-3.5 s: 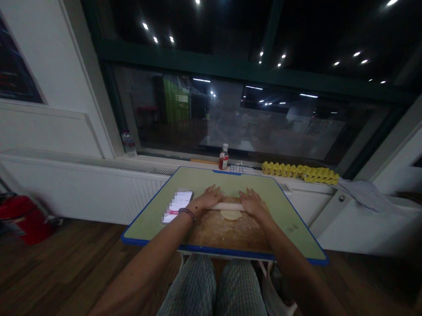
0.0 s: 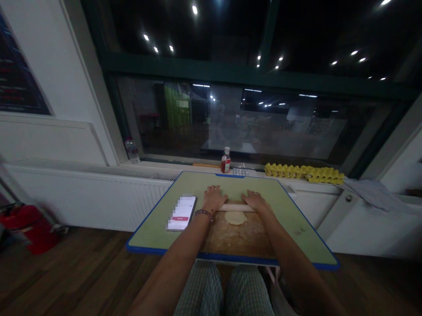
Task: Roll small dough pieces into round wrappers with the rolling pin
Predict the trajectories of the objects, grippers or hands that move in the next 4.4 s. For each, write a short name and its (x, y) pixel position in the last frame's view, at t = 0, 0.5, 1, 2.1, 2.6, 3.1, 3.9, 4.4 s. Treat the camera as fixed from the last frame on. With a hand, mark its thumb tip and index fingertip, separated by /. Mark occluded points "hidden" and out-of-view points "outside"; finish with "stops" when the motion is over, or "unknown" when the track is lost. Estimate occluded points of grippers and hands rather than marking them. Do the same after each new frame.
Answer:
wooden rolling pin: (236, 207) (235, 208) (237, 214) (236, 207) (237, 208) (238, 214) stops
left hand: (226, 196)/(220, 187) (226, 198)/(223, 193) (231, 205)/(231, 200) (225, 194)/(220, 188) (227, 197)/(222, 192) (231, 205)/(228, 200) (233, 210)/(229, 198) (237, 209)/(230, 196)

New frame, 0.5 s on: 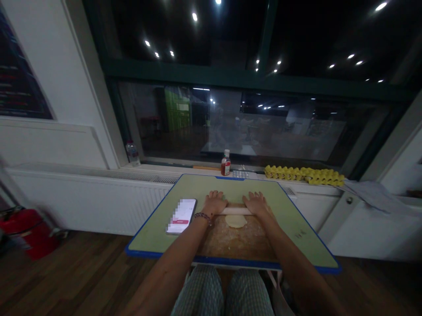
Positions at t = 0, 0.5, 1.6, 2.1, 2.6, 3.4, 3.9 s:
wooden rolling pin: (236, 211) (238, 216) (237, 209) (237, 210) (239, 216) stops
left hand: (227, 201)/(224, 195) (231, 208)/(232, 203) (226, 196)/(220, 191) (227, 199)/(222, 194) (232, 208)/(229, 203) (234, 212)/(229, 200) (237, 211)/(230, 198)
right hand: (245, 198)/(250, 194) (244, 208)/(243, 203) (248, 195)/(248, 192) (247, 194)/(253, 194) (246, 208)/(244, 203) (250, 215)/(248, 208) (241, 209)/(242, 201)

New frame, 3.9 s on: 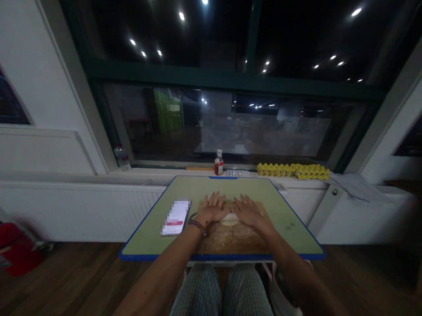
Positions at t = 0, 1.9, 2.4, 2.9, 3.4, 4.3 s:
left hand: (230, 210)/(223, 198) (221, 195)/(218, 192) (223, 199)/(220, 197) (220, 196)/(218, 196) stops
right hand: (234, 207)/(235, 200) (229, 194)/(234, 195) (229, 198)/(235, 195) (230, 196)/(235, 193) stops

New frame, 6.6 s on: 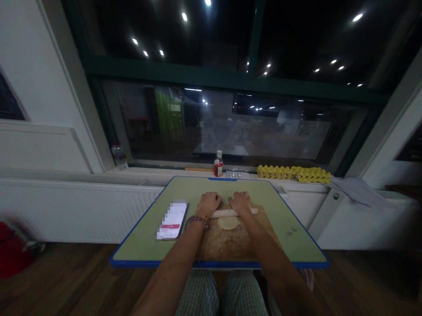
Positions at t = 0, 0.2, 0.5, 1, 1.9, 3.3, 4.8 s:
left hand: (218, 197)/(217, 201) (218, 197)/(217, 201) (218, 197)/(217, 201) (219, 197)/(217, 201) (225, 208)/(222, 209) (222, 207)/(219, 203) (225, 207)/(222, 201)
right hand: (230, 198)/(235, 198) (228, 199)/(234, 197) (227, 200)/(234, 198) (229, 202)/(234, 198) (229, 208)/(228, 205) (236, 205)/(237, 200) (238, 207)/(235, 207)

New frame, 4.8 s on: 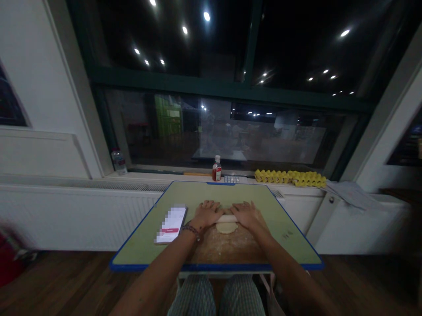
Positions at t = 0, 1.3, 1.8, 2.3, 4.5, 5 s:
wooden rolling pin: (228, 219) (229, 224) (228, 225) (229, 229) (229, 217) (227, 217)
left hand: (223, 210)/(220, 205) (217, 213)/(217, 200) (221, 215)/(219, 202) (219, 216)/(220, 206) (219, 198)/(216, 200) (219, 198)/(216, 202)
right hand: (235, 211)/(233, 211) (236, 217)/(235, 215) (232, 215)/(230, 208) (235, 222)/(232, 213) (235, 198)/(241, 194) (232, 207)/(235, 201)

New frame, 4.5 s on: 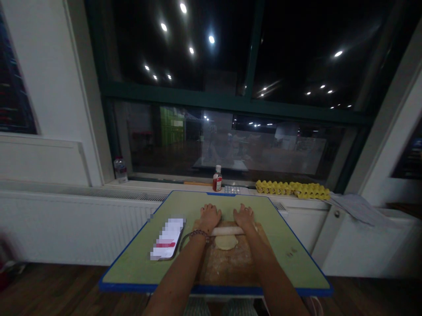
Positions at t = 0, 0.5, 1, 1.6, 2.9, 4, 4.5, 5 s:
wooden rolling pin: (229, 231) (227, 231) (228, 230) (226, 229) hidden (237, 216) stops
left hand: (219, 210)/(216, 212) (219, 210)/(216, 214) (219, 210)/(217, 215) (222, 214)/(221, 217) (236, 252)/(233, 227) (236, 246)/(232, 233) (239, 251)/(233, 236) (233, 225)/(229, 231)
right hand: (236, 210)/(242, 206) (232, 220)/(235, 213) (234, 209)/(235, 213) (228, 219)/(226, 219) unknown

